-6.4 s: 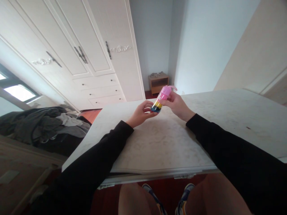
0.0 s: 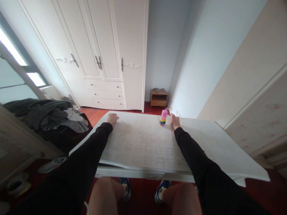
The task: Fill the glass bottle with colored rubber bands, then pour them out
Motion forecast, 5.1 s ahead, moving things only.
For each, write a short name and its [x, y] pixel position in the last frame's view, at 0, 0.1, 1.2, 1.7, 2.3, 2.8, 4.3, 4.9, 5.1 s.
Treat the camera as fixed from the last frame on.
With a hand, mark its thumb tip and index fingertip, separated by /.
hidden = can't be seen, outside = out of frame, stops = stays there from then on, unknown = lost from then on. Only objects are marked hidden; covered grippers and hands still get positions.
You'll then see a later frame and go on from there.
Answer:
clear bulb-shaped bottle of colored rubber bands: [163, 120] [163, 120] [163, 120] [163, 120] [150, 121] [145, 123] stops
pink bottle cap with loop: [165, 112] [165, 112] [165, 112] [165, 112] [159, 119] [153, 122] stops
bunch of pink rubber bands: [164, 116] [164, 116] [164, 116] [164, 116] [154, 120] [148, 123] stops

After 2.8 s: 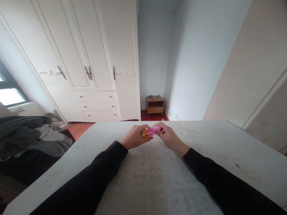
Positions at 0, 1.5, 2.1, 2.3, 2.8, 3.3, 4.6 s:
clear bulb-shaped bottle of colored rubber bands: [145, 133] [144, 133] [145, 130] [145, 131] [145, 133] [143, 130] [142, 126]
pink bottle cap with loop: [157, 129] [159, 130] [160, 129] [161, 129] [159, 129] [161, 127] [168, 130]
left hand: [152, 138]/[150, 132] [153, 137]/[151, 131] [154, 134]/[152, 128] [154, 133]/[150, 131] [154, 139]/[150, 133] [151, 134]/[148, 128] [147, 127]/[142, 118]
right hand: [154, 129]/[155, 131] [154, 133]/[154, 130] [155, 130]/[154, 129] [156, 129]/[156, 127] [156, 132]/[156, 125] [158, 129]/[157, 124] [167, 132]/[164, 129]

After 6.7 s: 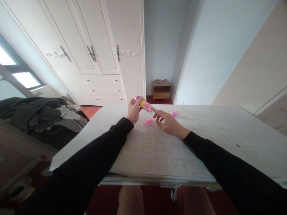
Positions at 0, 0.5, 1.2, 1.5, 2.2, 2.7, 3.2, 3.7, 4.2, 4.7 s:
left hand: [144, 97]/[141, 99] [144, 96]/[140, 98] [142, 95]/[139, 95] [140, 94]/[136, 94] [144, 96]/[140, 96] [148, 97]/[144, 99] [142, 94]/[138, 95] [142, 94]/[138, 95] [146, 97]/[143, 95] [141, 94]/[137, 95]
right hand: [157, 123]/[149, 110] [154, 126]/[148, 111] [154, 128]/[147, 114] [156, 124]/[151, 114] [156, 121]/[156, 122] [155, 125]/[149, 109] [155, 126]/[148, 113] [156, 123]/[149, 109] [155, 128]/[147, 112] [155, 126]/[148, 111]

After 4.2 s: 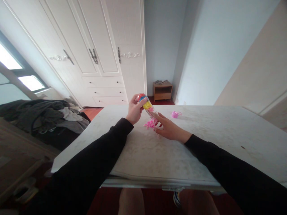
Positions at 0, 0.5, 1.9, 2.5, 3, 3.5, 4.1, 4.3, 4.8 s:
clear bulb-shaped bottle of colored rubber bands: [147, 105] [142, 102] [142, 102] [142, 103] [141, 103] [150, 105] stops
left hand: [147, 98]/[143, 96] [142, 95]/[138, 96] [142, 94]/[136, 97] [144, 95]/[138, 97] [143, 94]/[135, 95] [152, 101]/[147, 97] [149, 99]/[147, 97] [149, 101]/[148, 96] [147, 101]/[146, 97]
right hand: [156, 129]/[147, 113] [156, 128]/[148, 112] [156, 126]/[152, 116] [155, 130]/[147, 115] [157, 126]/[151, 117] [155, 127]/[151, 108] [155, 127]/[151, 106] [155, 128]/[150, 109] [154, 127]/[150, 109]

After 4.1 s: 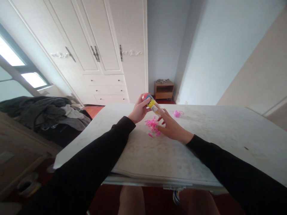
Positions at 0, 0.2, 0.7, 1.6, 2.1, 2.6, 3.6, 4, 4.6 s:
clear bulb-shaped bottle of colored rubber bands: [151, 103] [152, 103] [151, 103] [145, 102] [149, 103] [149, 104] [149, 104] [144, 103] [143, 102]
left hand: [151, 97]/[149, 95] [152, 100]/[151, 95] [150, 99]/[149, 95] [143, 97]/[141, 93] [147, 98]/[146, 94] [149, 100]/[146, 94] [149, 101]/[147, 94] [143, 97]/[140, 93] [141, 97]/[138, 93]
right hand: [156, 126]/[154, 105] [156, 127]/[152, 108] [156, 126]/[152, 108] [159, 123]/[153, 111] [157, 125]/[153, 106] [156, 128]/[150, 110] [156, 129]/[151, 108] [157, 129]/[148, 113] [157, 126]/[154, 115]

